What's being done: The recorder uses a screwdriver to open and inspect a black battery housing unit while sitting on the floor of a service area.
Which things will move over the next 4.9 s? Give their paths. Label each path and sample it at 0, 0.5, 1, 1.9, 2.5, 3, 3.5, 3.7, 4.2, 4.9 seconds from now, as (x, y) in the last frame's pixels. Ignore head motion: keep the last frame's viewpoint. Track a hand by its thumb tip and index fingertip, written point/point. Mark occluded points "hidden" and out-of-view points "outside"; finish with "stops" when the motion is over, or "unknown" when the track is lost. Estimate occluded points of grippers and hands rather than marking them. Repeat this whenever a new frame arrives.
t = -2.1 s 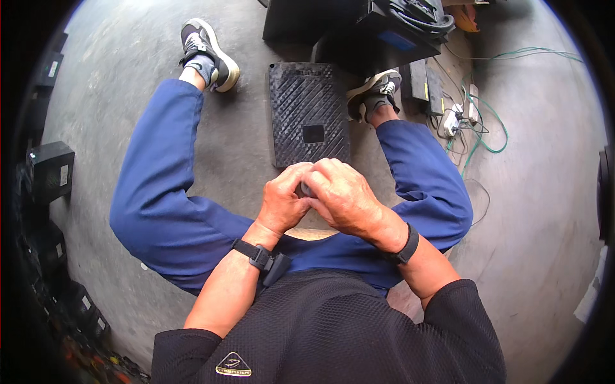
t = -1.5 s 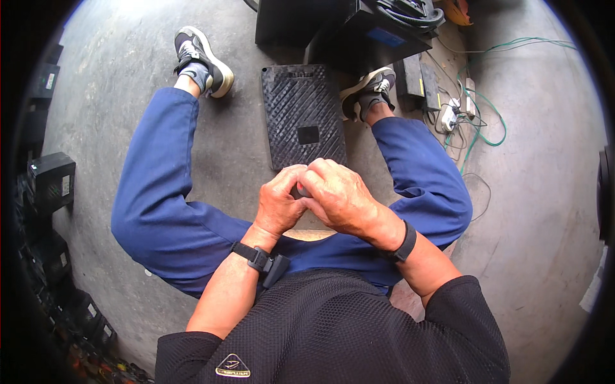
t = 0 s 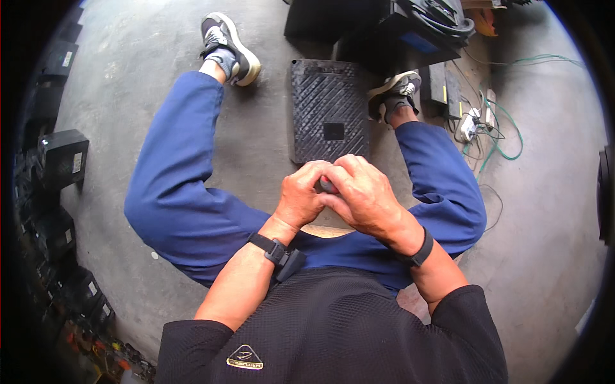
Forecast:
screwdriver with gray and red handle: (327, 184) (320, 188) (314, 191) hidden hidden hidden hidden hidden hidden hidden
left hand: (333, 189)/(334, 170) (331, 186)/(327, 169) (325, 185)/(327, 169) (327, 184)/(326, 171) stops
right hand: (332, 196)/(329, 179) (323, 199)/(321, 184) (324, 197)/(326, 183) (323, 200)/(322, 181) (327, 199)/(322, 182) (330, 197)/(317, 182) (323, 199)/(315, 185) (324, 197)/(317, 181) (323, 200)/(315, 184) (321, 198)/(312, 175)

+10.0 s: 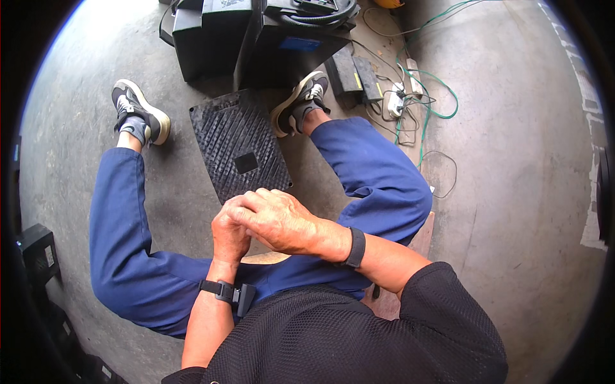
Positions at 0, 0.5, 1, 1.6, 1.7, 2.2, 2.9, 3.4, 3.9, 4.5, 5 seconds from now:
screwdriver with gray and red handle: hidden hidden hidden hidden hidden hidden (240, 213) (245, 216) (255, 215) (259, 212) (266, 205)
right hand: (253, 231)/(232, 213) (254, 232)/(231, 217) (255, 232)/(235, 216) (252, 233)/(232, 219) (252, 231)/(232, 215) (254, 232)/(233, 218) (257, 230)/(244, 214) (262, 228)/(243, 212) (278, 228)/(261, 208) (284, 224)/(269, 201) (290, 216)/(277, 193)

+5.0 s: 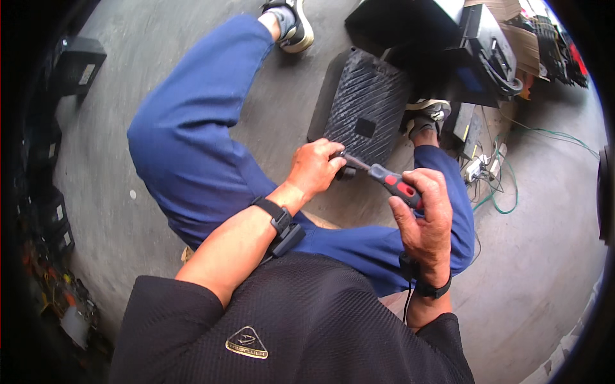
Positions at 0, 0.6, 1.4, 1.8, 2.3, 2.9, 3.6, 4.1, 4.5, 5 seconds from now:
black ribbed battery housing: (361, 109) (361, 109) (361, 109) (361, 109) (361, 109) (361, 109) (364, 109) (359, 113) (365, 118) (352, 149)
screwdriver with gray and red handle: (382, 176) (462, 174) (446, 203) (452, 200) (454, 199) (469, 160) (379, 42) (364, 43) (361, 46) (333, 91)
left hand: (339, 160)/(338, 147) (330, 138)/(327, 131) (475, 44)/(475, 39) (476, 45)/(479, 43) (443, 17)/(436, 7) (312, 48)/(311, 59) (328, 42)/(349, 58) (322, 51)/(344, 63) (347, 51)/(352, 62) (324, 77)/(327, 98)
right hand: (392, 198)/(405, 174) (465, 192)/(477, 178) (456, 214)/(456, 202) (462, 212)/(459, 201) (466, 210)/(464, 199) (495, 180)/(490, 161) (392, 52)/(397, 37) (371, 46)/(377, 34) (369, 48)/(373, 37) (336, 107)/(343, 92)

